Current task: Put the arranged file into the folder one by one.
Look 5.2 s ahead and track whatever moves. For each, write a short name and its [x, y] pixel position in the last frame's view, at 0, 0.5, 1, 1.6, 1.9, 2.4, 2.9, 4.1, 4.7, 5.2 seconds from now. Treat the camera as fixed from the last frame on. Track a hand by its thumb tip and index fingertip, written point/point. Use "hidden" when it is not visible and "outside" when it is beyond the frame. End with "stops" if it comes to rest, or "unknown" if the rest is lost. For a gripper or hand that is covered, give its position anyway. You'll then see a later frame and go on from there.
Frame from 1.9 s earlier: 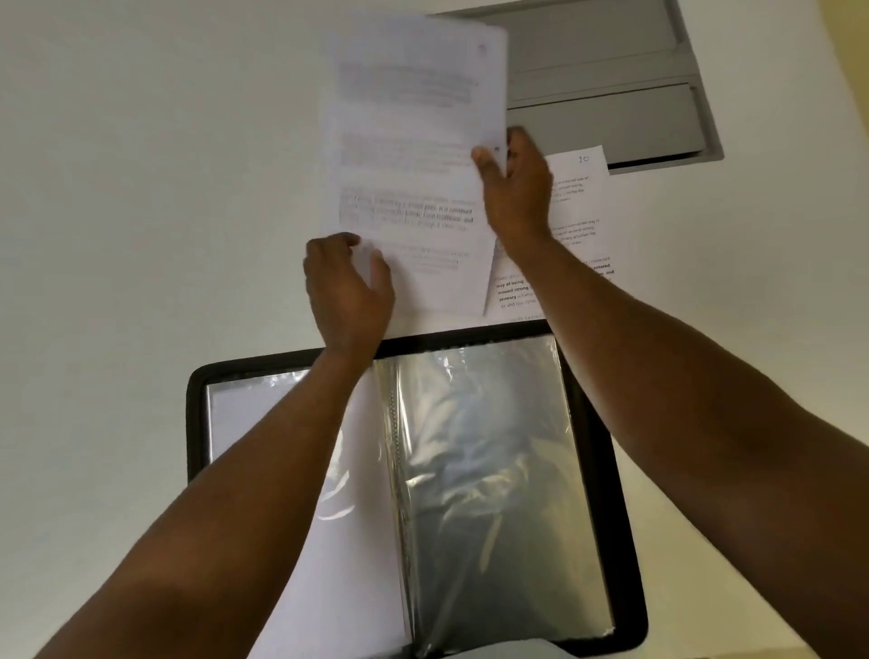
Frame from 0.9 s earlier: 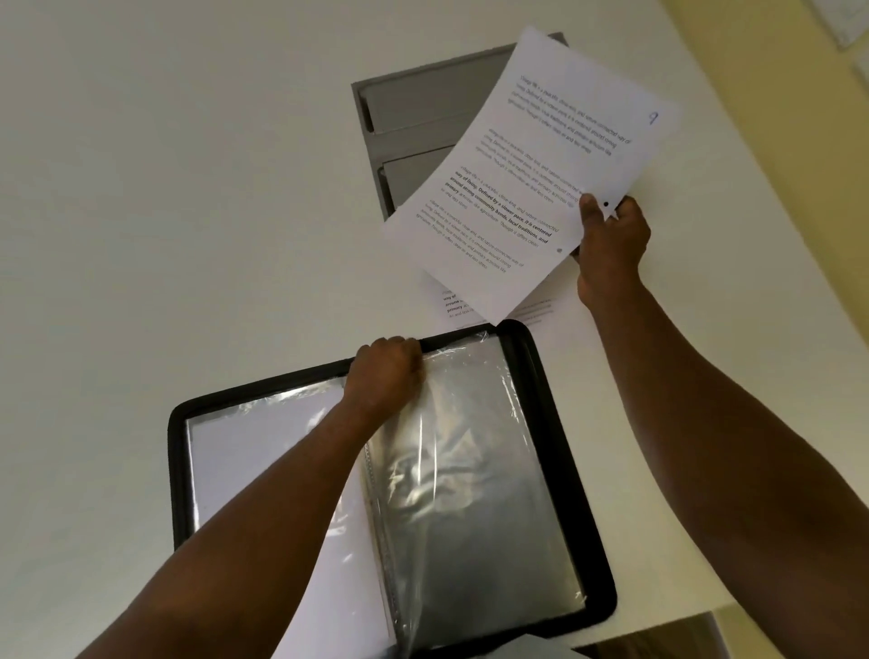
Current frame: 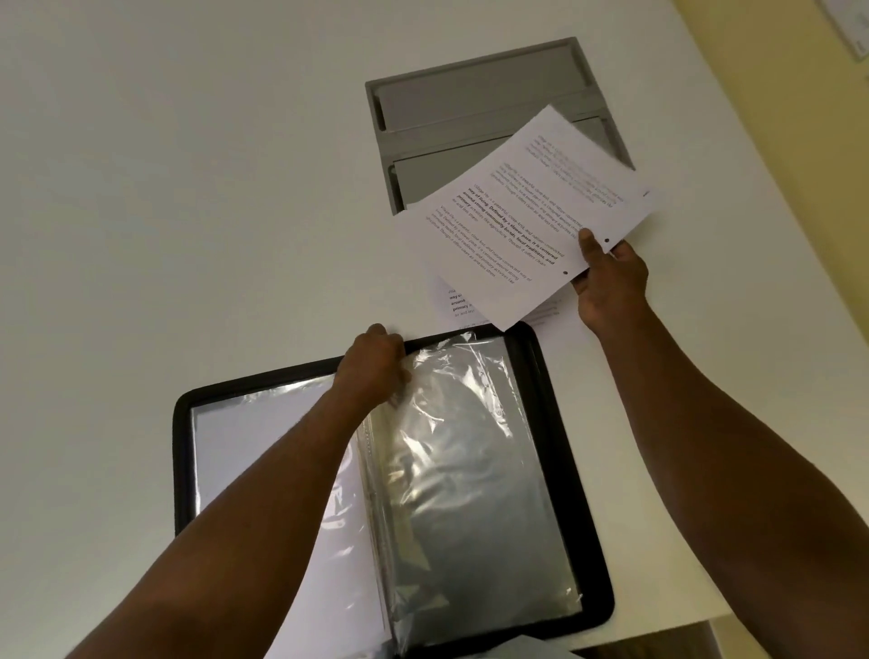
printed sheet numbered 9: [523, 217] [528, 180] [436, 178] [425, 234] [433, 246] [410, 287] [416, 310] [453, 454] [453, 461] [461, 495]
left hand: [404, 367]/[401, 357] [412, 355]/[424, 350] [421, 364]/[422, 365] [417, 360]/[419, 360] [395, 375]/[399, 357] [386, 366]/[396, 357] [415, 360]/[416, 364] [420, 359]/[423, 361] [409, 357]/[415, 361] [416, 360]/[417, 361]
right hand: [578, 237]/[584, 230] [563, 219]/[568, 210] [477, 213]/[479, 203] [473, 238]/[471, 230] [474, 236]/[475, 228] [454, 263]/[447, 256] [458, 287]/[449, 277] [449, 357]/[462, 355] [464, 322]/[470, 341] [493, 393]/[492, 390]

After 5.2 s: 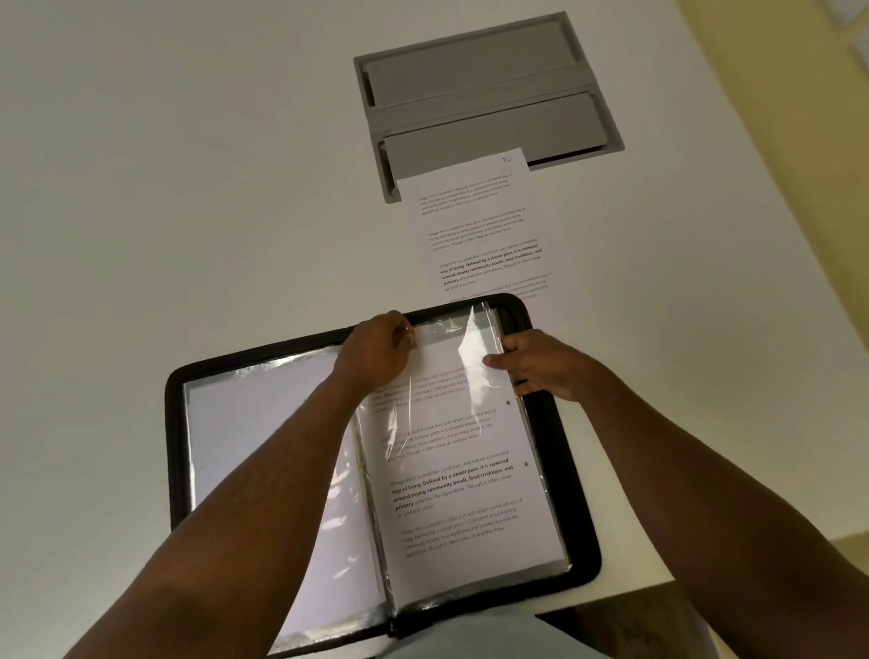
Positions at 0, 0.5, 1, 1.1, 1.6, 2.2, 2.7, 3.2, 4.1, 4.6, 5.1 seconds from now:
printed sheet numbered 9: [452, 462] [408, 500] [262, 566] [258, 559] [272, 527] [244, 412] stops
printed sheet numbered 10: [478, 238] [478, 238] [478, 238] [478, 238] [478, 238] [478, 238] [476, 224] [490, 147] [570, 205] [576, 187] [558, 179]
black zip folder with clear sleeves: [375, 469] [372, 478] [361, 501] [366, 497] [372, 467] stops
left hand: [408, 332]/[408, 334] [387, 390]/[372, 362] [216, 479]/[228, 451] [204, 477]/[208, 454] [228, 493]/[219, 473] [423, 305]/[387, 276] [470, 237]/[412, 240] [429, 150]/[427, 149] [424, 352]/[414, 346] [419, 336]/[416, 331] [434, 337]/[423, 332]
right hand: [483, 364]/[483, 362] [429, 366]/[414, 373] [210, 447]/[229, 446] [220, 468]/[242, 451] [298, 510]/[315, 448] [504, 291]/[522, 280] [518, 246]/[571, 220] [535, 149]/[542, 141] [615, 225]/[616, 219] [616, 215]/[616, 209] [602, 202]/[600, 199]

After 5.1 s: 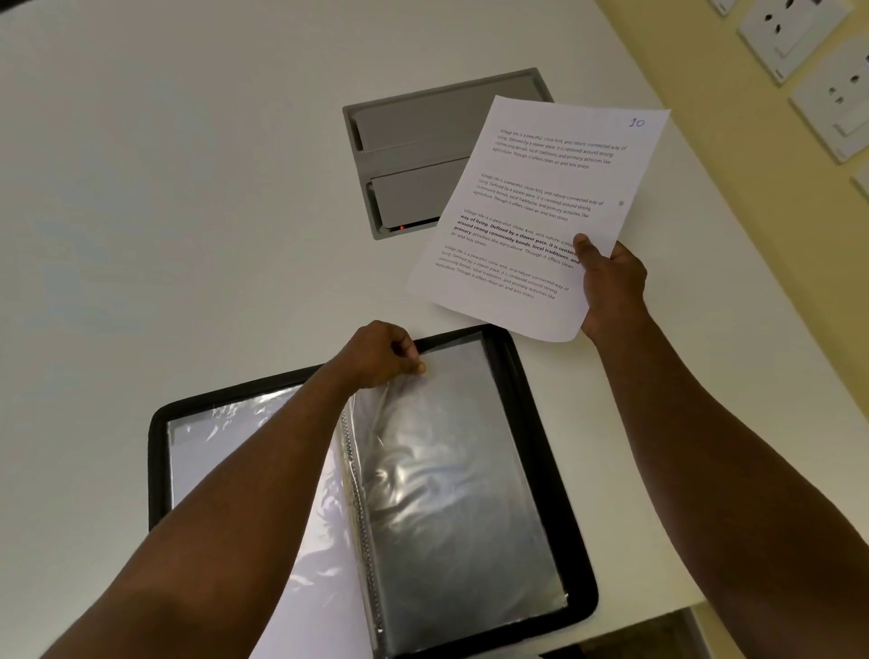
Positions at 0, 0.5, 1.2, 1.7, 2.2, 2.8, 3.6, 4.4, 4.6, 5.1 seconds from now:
printed sheet numbered 10: [536, 217] [524, 201] [468, 164] [405, 235] [410, 262] [407, 261] [400, 263] [384, 248] [393, 232] [411, 227]
left hand: [423, 368]/[412, 363] [415, 354]/[420, 355] [418, 362]/[421, 359] [421, 353]/[420, 354] [383, 378]/[394, 370] [383, 374]/[386, 367] [373, 364]/[378, 364] [419, 371]/[414, 360] [435, 366]/[437, 365] [429, 355]/[426, 353]
right hand: [577, 238]/[576, 235] [554, 231]/[555, 224] [483, 223]/[491, 207] [440, 270]/[441, 255] [454, 271]/[454, 255] [450, 272]/[448, 258] [440, 272]/[435, 258] [423, 272]/[419, 259] [427, 265]/[426, 255] [441, 264]/[441, 253]

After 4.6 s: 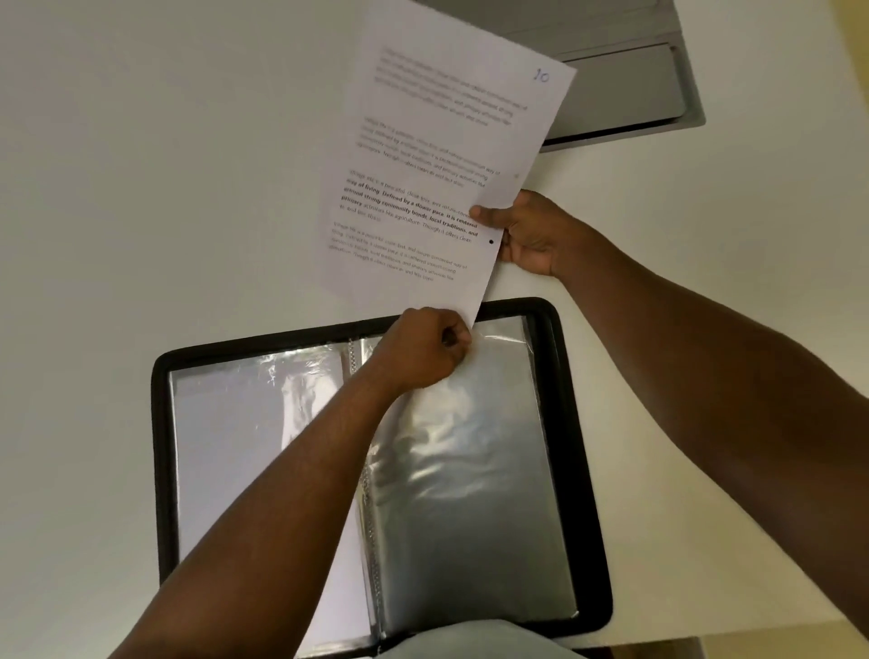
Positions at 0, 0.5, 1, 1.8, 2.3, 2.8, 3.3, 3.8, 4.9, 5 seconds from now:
printed sheet numbered 10: [429, 170] [452, 164] [451, 207] [441, 216] [420, 232] [425, 235] [434, 252] [436, 253] [423, 276] [424, 290]
left hand: [464, 345]/[466, 344] [458, 333]/[455, 329] [425, 352]/[417, 340] [383, 349]/[386, 345] [383, 343]/[389, 341] [414, 346]/[418, 342] [465, 344]/[461, 346] [476, 340]/[473, 344] [467, 326]/[463, 334] [476, 326]/[474, 331]
right hand: [467, 218]/[467, 201] [485, 219]/[486, 201] [496, 230]/[494, 210] [493, 236]/[482, 220] [476, 251]/[466, 232] [475, 243]/[466, 227] [480, 259]/[469, 244] [482, 255]/[475, 242] [473, 265]/[466, 260] [476, 274]/[466, 268]

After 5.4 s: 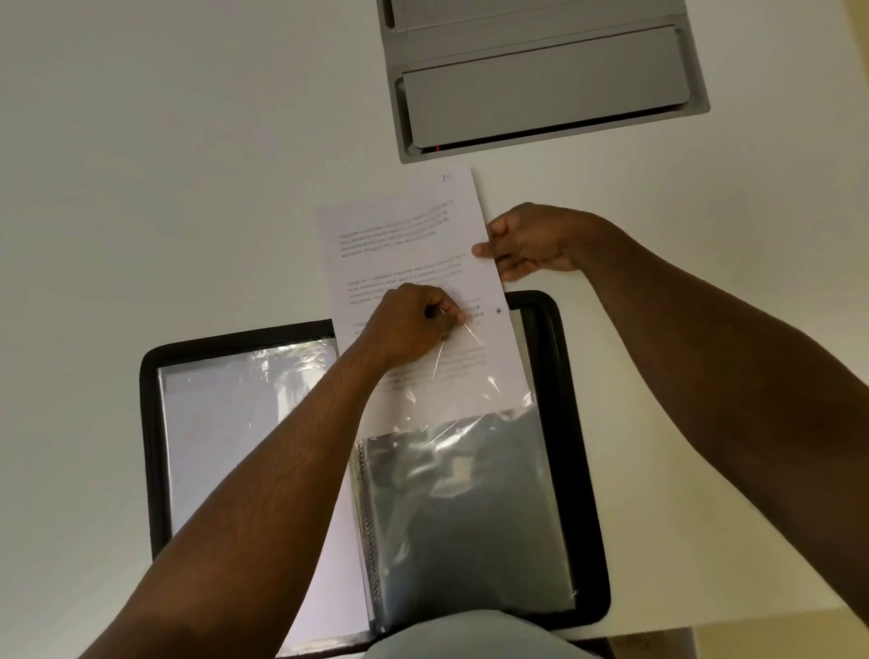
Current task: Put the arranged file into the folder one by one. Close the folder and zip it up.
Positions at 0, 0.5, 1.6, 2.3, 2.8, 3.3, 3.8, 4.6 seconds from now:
printed sheet numbered 10: [421, 310] [435, 356] [453, 473] [444, 515] stops
black zip folder with clear sleeves: [365, 467] [364, 467] [366, 476] [369, 489] [369, 503] [367, 502] [370, 435] [387, 391]
left hand: [463, 314]/[460, 318] [469, 314]/[464, 318] [472, 314]/[468, 313] [256, 420]/[242, 399] [179, 527]/[171, 536] [167, 537]/[164, 558] [173, 469]/[172, 474] [204, 461]/[209, 460]
right hand: [475, 253]/[473, 253] [475, 271]/[473, 263] [471, 319]/[476, 324] [551, 358]/[564, 343] [548, 477]/[599, 453] [583, 496]/[589, 483] [501, 455]/[593, 402] [380, 468]/[401, 419]

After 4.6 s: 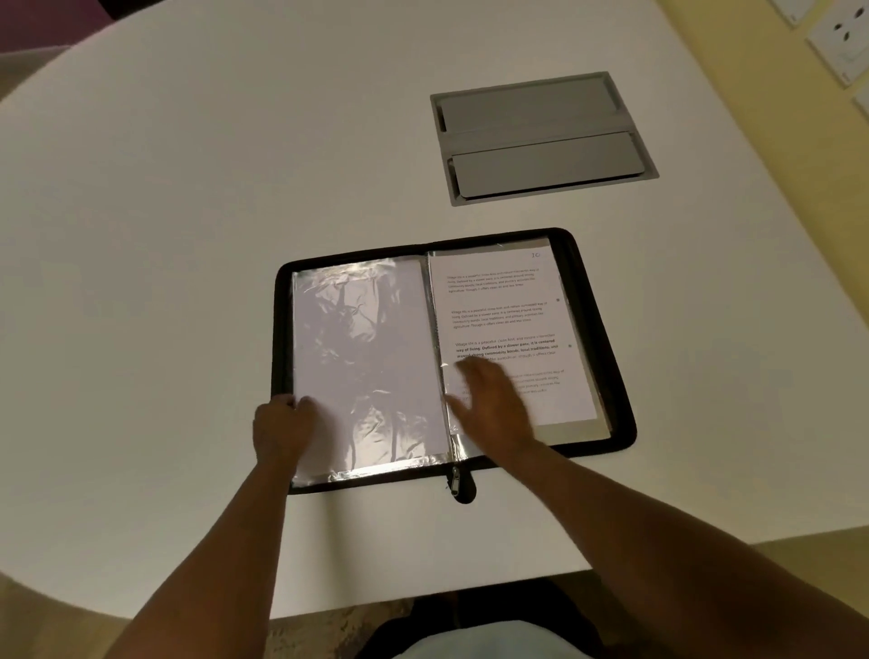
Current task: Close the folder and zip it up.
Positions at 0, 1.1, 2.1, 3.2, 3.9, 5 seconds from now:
black zip folder with clear sleeves: [443, 359] [441, 370] [439, 362] [437, 363] [436, 365] [460, 356]
left hand: [303, 400]/[301, 407] [493, 328]/[488, 316] [494, 403]/[479, 348] [289, 417]/[264, 421] [275, 420]/[270, 425] [402, 343]/[429, 325]
right hand: [445, 397]/[460, 363] [484, 301]/[471, 312] [574, 353]/[570, 371] [582, 387]/[605, 374] [592, 384]/[606, 391] [402, 367]/[412, 313]

